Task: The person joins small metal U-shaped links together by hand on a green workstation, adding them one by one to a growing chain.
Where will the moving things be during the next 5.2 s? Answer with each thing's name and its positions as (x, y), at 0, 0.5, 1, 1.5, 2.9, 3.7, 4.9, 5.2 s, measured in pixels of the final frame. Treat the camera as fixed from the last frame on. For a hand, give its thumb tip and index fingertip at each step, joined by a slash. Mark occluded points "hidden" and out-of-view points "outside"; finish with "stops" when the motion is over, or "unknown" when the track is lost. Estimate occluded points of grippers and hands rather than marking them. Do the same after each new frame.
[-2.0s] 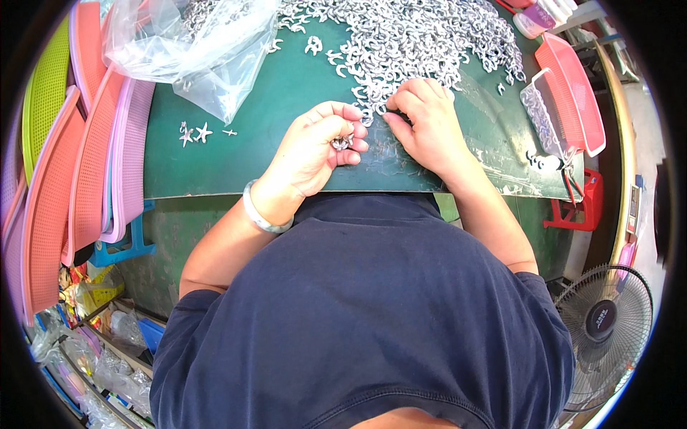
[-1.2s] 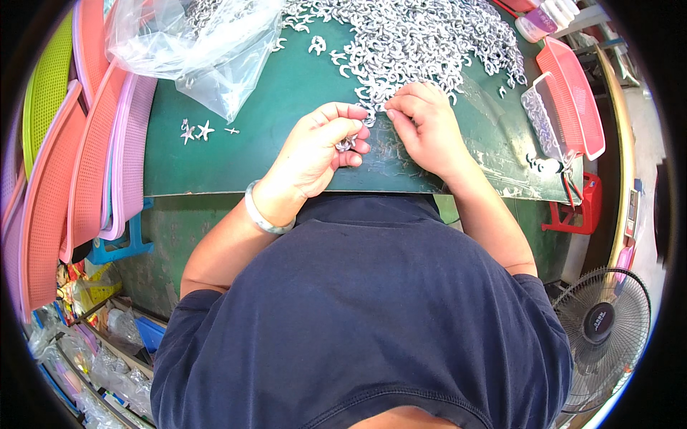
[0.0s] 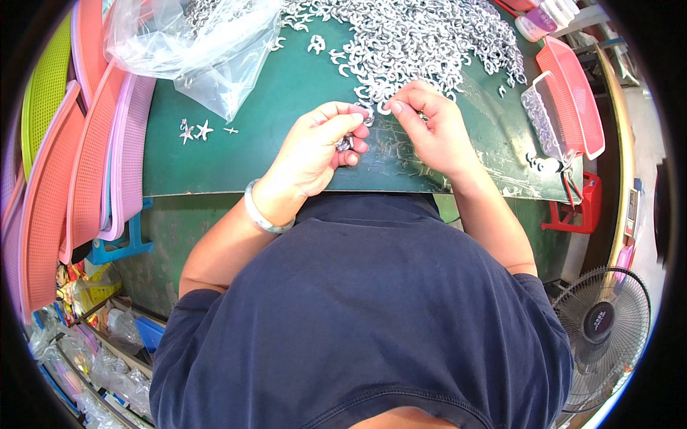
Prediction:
bunch of silver U-shaped links: (345, 143) (342, 134) (339, 125) hidden (329, 136) hidden (323, 136) (323, 136)
left hand: (357, 113)/(365, 116) (369, 113)/(368, 116) (376, 120)/(371, 118) (366, 114)/(370, 113) (339, 115)/(346, 109) (353, 109)/(356, 112) (332, 111)/(339, 106) (332, 112)/(339, 106)
right hand: (394, 109)/(391, 106) (382, 120)/(378, 109) (387, 122)/(384, 116) (387, 123)/(390, 118) (380, 123)/(376, 117) (380, 119)/(377, 108) (370, 126)/(372, 117) (371, 122)/(373, 118)

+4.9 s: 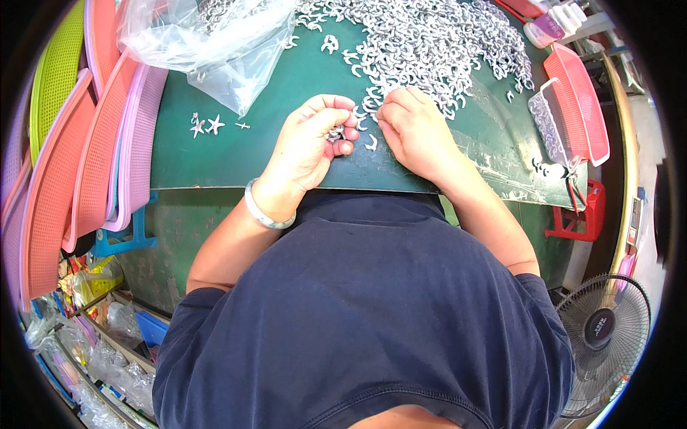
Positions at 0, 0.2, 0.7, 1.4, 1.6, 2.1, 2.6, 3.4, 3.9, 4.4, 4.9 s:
bunch of silver U-shaped links: (335, 134) (335, 134) (337, 134) (334, 137) (330, 138) (339, 143) (317, 139) (331, 146) (326, 139) (323, 135) (330, 139)
silver U-shaped link: (372, 143) (372, 143) (372, 143) (373, 142) (374, 135) (366, 109) hidden hidden hidden hidden hidden
left hand: (345, 110)/(351, 105) (345, 111)/(352, 106) (346, 111)/(354, 105) (345, 115)/(347, 117) (338, 119)/(338, 118) (350, 111)/(355, 125) (321, 115)/(320, 123) (342, 120)/(344, 125) (336, 115)/(339, 112) (327, 110)/(333, 109) (336, 117)/(343, 109)
right hand: (381, 126)/(383, 118) (382, 122)/(384, 119) (381, 122)/(384, 113) (376, 145)/(379, 132) (376, 142)/(379, 134) (377, 114)/(370, 109) (377, 135)/(376, 125) (371, 119)/(368, 111) (369, 115)/(369, 113) (381, 119)/(376, 110) (379, 120)/(374, 114)

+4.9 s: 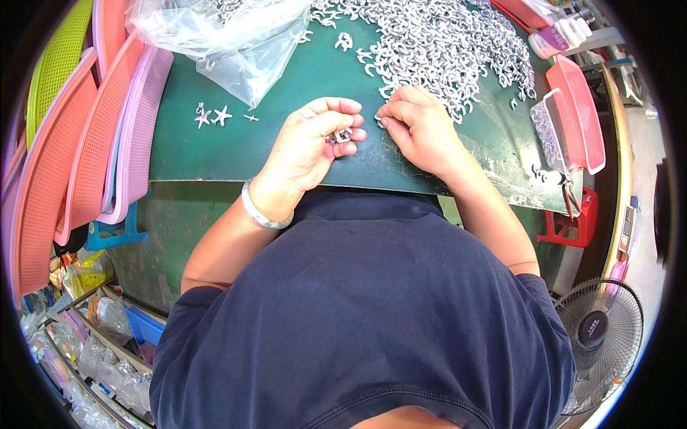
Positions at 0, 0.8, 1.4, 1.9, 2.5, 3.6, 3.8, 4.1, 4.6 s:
bunch of silver U-shaped links: (340, 136) (348, 135) (360, 142) outside hidden hidden hidden hidden hidden
silver U-shaped link: hidden hidden hidden hidden hidden hidden (514, 121) (530, 146) (530, 146)
left hand: (349, 115)/(355, 107) (355, 112)/(358, 115) (370, 115)/(372, 116) outside (361, 72)/(367, 55) (381, 92)/(383, 84) (358, 85)/(365, 73) (371, 109)/(380, 95) (372, 110)/(384, 97)
right hand: (388, 121)/(384, 114) (391, 127)/(389, 120) (389, 119)/(385, 114) (426, 96)/(422, 88) (394, 100)/(396, 91) (430, 109)/(435, 105) (511, 132)/(516, 133) (519, 143)/(524, 138) (415, 116)/(409, 98)

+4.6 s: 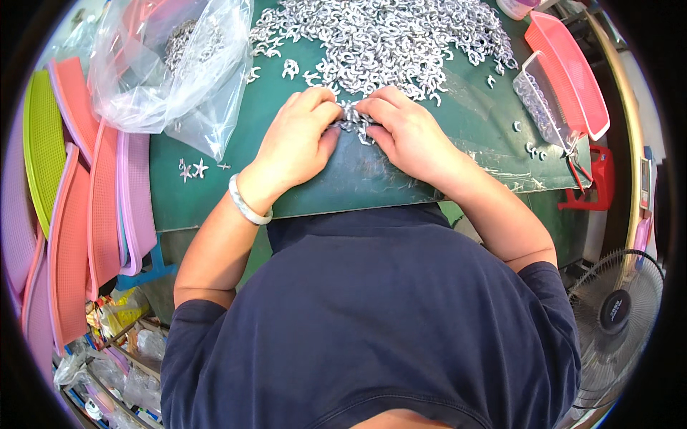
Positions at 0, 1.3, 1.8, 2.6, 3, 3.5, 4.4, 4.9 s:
bunch of silver U-shaped links: hidden hidden hidden hidden hidden (321, 151) (336, 162) (339, 161)
left hand: (332, 131)/(341, 115) (326, 140)/(336, 129) (343, 140)/(347, 133) (364, 152)/(357, 140) (363, 159)/(355, 153) (346, 147)/(348, 135) (341, 141)/(350, 133) (342, 147)/(346, 139)
right hand: (377, 126)/(366, 109) (378, 129)/(372, 120) (383, 125)/(380, 120) (381, 118)/(373, 114) (377, 123)/(371, 117) (376, 124)/(376, 120) (372, 134)/(368, 131) (391, 140)/(389, 129)

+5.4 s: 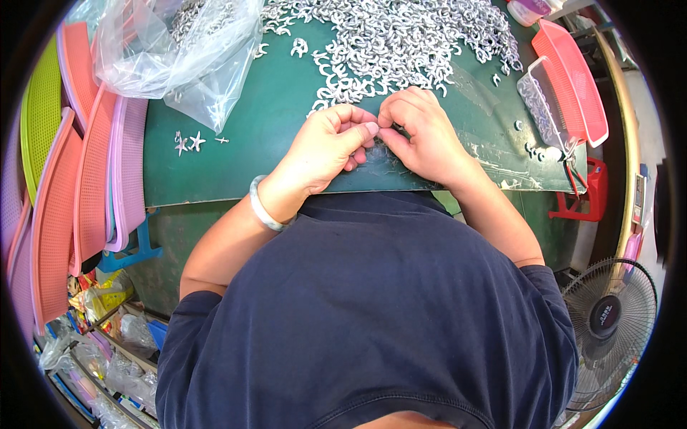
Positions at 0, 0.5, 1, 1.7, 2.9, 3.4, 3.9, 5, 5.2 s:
bunch of silver U-shaped links: (348, 143) (353, 145) (366, 148) (353, 127) (359, 140) (360, 148) hidden (352, 141) (355, 143)
left hand: (371, 124)/(375, 123) (360, 114)/(369, 122) (378, 123)/(385, 122) (384, 122)/(381, 121) (372, 120)/(370, 118) (379, 125)/(381, 118) (391, 124)/(391, 119) (364, 113)/(370, 117) (368, 111)/(374, 118)
right hand: (383, 133)/(389, 124) (406, 128)/(403, 115) (405, 112)/(398, 92) (401, 114)/(395, 92) (419, 125)/(413, 117) (412, 125)/(409, 118) (404, 118)/(400, 119) (401, 106)/(401, 97) (395, 111)/(397, 104)

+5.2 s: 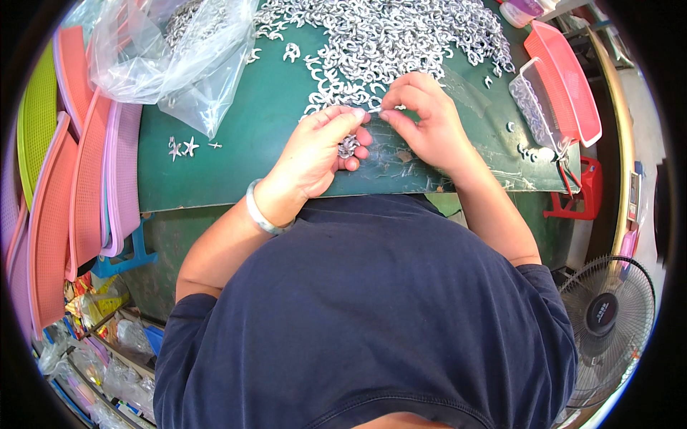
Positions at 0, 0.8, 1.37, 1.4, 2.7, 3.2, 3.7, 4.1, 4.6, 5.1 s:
bunch of silver U-shaped links: (348, 147) (349, 146) (347, 146) (348, 145) (348, 143) (349, 144) (334, 141) (332, 142) (339, 147) (331, 144)
silver U-shaped link: (374, 109) (370, 118) (500, 111) (499, 114) stops
silver U-shaped link: hidden hidden hidden hidden hidden hidden (362, 115) (363, 111) (356, 114) (341, 124)
left hand: (360, 115)/(367, 122) (360, 117)/(370, 110) (356, 123)/(370, 115) (357, 122)/(371, 115) (355, 119)/(364, 119) (358, 110)/(365, 114) (340, 118)/(342, 119) (339, 118)/(343, 114) (352, 117)/(350, 117) (339, 120)/(343, 116)
right hand: (387, 115)/(389, 108) (381, 128)/(384, 119) (496, 113)/(499, 109) (499, 116)/(502, 112) (387, 112)/(385, 101) (380, 107)/(375, 108) (374, 118)/(373, 110) (367, 119)/(372, 110) (374, 105)/(370, 99) (380, 121)/(388, 111)

